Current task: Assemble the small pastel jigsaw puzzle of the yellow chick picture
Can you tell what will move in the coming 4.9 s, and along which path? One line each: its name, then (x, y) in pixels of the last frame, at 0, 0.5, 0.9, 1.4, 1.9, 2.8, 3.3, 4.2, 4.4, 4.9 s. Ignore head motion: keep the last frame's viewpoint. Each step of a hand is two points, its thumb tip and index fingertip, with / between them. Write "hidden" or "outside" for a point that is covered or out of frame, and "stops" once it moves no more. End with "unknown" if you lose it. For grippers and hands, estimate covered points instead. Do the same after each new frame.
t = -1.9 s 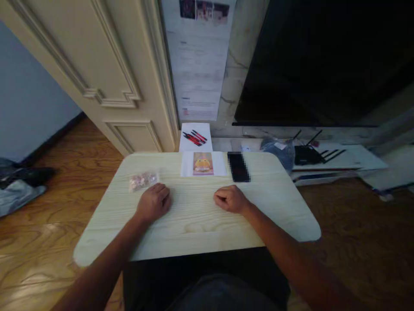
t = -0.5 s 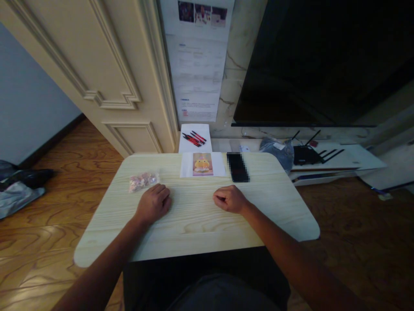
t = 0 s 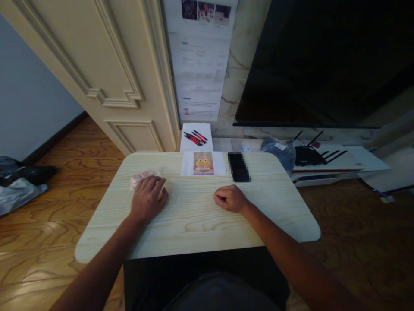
small clear plastic bag: (145, 176) (146, 177) (149, 179) (187, 207) (199, 206) (201, 207) (202, 206) (200, 206) (202, 206) (202, 201)
pile of pastel jigsaw pieces: (137, 179) (143, 178) (145, 180) (181, 210) (200, 208) (210, 210) (214, 210) (212, 210) (210, 211) (211, 213)
left hand: (164, 189)/(167, 183) (150, 187)/(145, 172) (147, 184)/(146, 171) (180, 212)/(183, 194) (193, 210)/(197, 199) (201, 198)/(196, 195) (200, 198)/(195, 197) (202, 196)/(193, 203) (205, 194)/(196, 201) (193, 200)/(189, 200)
right hand: (216, 197)/(219, 204) (215, 198)/(219, 204) (215, 196)/(221, 203) (212, 195)/(212, 199) (209, 200)/(204, 196) (208, 216)/(200, 199) (207, 213)/(203, 204) (206, 214)/(203, 204) (205, 210)/(204, 205) (208, 204)/(206, 207)

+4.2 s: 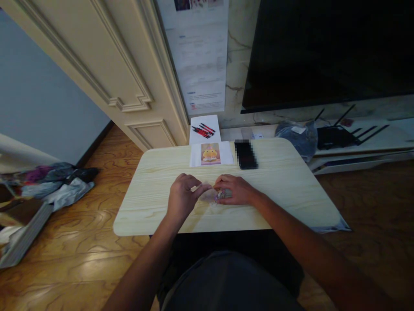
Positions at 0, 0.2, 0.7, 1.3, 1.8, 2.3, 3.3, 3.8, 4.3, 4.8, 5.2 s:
small clear plastic bag: (208, 193) (210, 193) (209, 188) (210, 189) (211, 189) (211, 188) (167, 177) (162, 171) stops
pile of pastel jigsaw pieces: (217, 194) (214, 195) (215, 197) (216, 197) (216, 198) (216, 199) (211, 198) (208, 199) (214, 200) (216, 196) (219, 197)
left hand: (210, 184)/(202, 191) (213, 182)/(206, 189) (201, 188)/(200, 189) (203, 191)/(200, 195) (200, 189)/(201, 195) (200, 190)/(202, 193) (156, 174)/(157, 181) (154, 169)/(152, 174) (216, 212)/(216, 189) (204, 196)/(209, 191) (213, 204)/(216, 194)
right hand: (217, 201)/(214, 192) (216, 197)/(214, 193) (217, 192)/(217, 195) (218, 189)/(219, 193) (220, 188)/(221, 193) (221, 188)/(222, 193) (217, 203)/(209, 189) (216, 197)/(210, 194) (220, 201)/(213, 192) (224, 194)/(222, 193) (224, 199)/(221, 195)

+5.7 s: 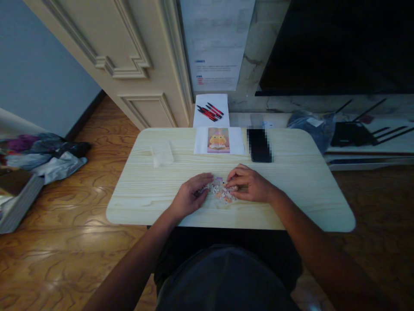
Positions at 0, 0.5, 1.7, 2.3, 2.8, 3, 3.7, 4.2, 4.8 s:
left hand: (207, 189)/(215, 181) (205, 187)/(207, 177) (208, 192)/(210, 191) (210, 192)/(214, 185) (208, 189)/(209, 189) (208, 188)/(209, 188) (206, 186)/(206, 183) stops
right hand: (230, 192)/(227, 190) (233, 187)/(234, 188) (238, 190)/(236, 188) (252, 187)/(254, 189) (247, 189)/(246, 190) (247, 188)/(246, 190) (232, 189)/(228, 186) (236, 187)/(234, 189) (237, 189)/(235, 186)

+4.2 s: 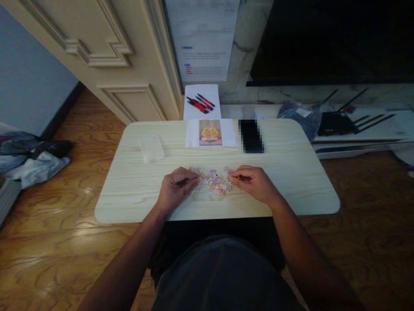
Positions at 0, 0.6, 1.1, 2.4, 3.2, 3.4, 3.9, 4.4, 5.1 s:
pile of pastel jigsaw pieces: (215, 181) (214, 182) (215, 182) (213, 184) (207, 183) (205, 183) (205, 184) (209, 183) (215, 187)
left hand: (198, 180)/(199, 178) (196, 179)/(198, 177) (195, 177)/(197, 175) (204, 171)/(209, 170) (201, 167)/(204, 166) (200, 168)/(205, 166) (200, 167)/(204, 165) (204, 175)/(207, 173) (209, 189)/(211, 186)
right hand: (229, 179)/(228, 180) (230, 181)/(228, 178) (231, 186)/(228, 183) (212, 173)/(209, 175) (210, 183)/(209, 182) (208, 191)/(208, 187) (202, 186)/(205, 186) (219, 186)/(217, 182) (214, 184)/(219, 185)

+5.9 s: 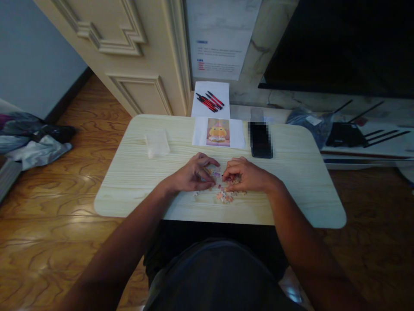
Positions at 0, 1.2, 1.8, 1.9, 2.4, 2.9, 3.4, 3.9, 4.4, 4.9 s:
left hand: (213, 188)/(215, 187) (212, 177)/(217, 175) (211, 176)/(217, 176) (211, 177)/(216, 175) (211, 176)/(218, 175) (211, 175)/(219, 173) (211, 175)/(218, 174) (205, 168)/(213, 166) (197, 180)/(200, 177) (194, 177)/(195, 180)
right hand: (226, 190)/(226, 184) (233, 193)/(234, 196) (233, 186)/(235, 185) (233, 186)/(235, 185) (230, 186)/(234, 181) (234, 187)/(237, 186) (236, 188)/(235, 191) (235, 188)/(229, 191) (233, 173)/(228, 177) (224, 165)/(219, 167)

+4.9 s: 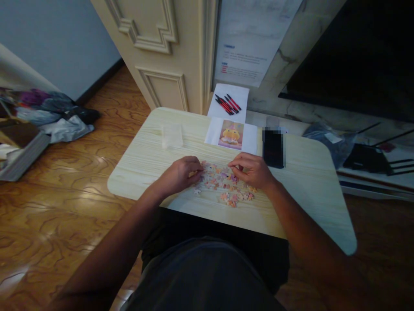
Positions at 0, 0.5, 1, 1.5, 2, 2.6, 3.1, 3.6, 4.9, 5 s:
left hand: (202, 173)/(202, 177) (192, 169)/(194, 172) (200, 174)/(199, 177) (200, 171)/(198, 176) (192, 167)/(191, 170) (197, 163)/(196, 170) (196, 164)/(197, 166) (203, 168)/(201, 176) (197, 167)/(197, 173) (191, 167)/(191, 172)

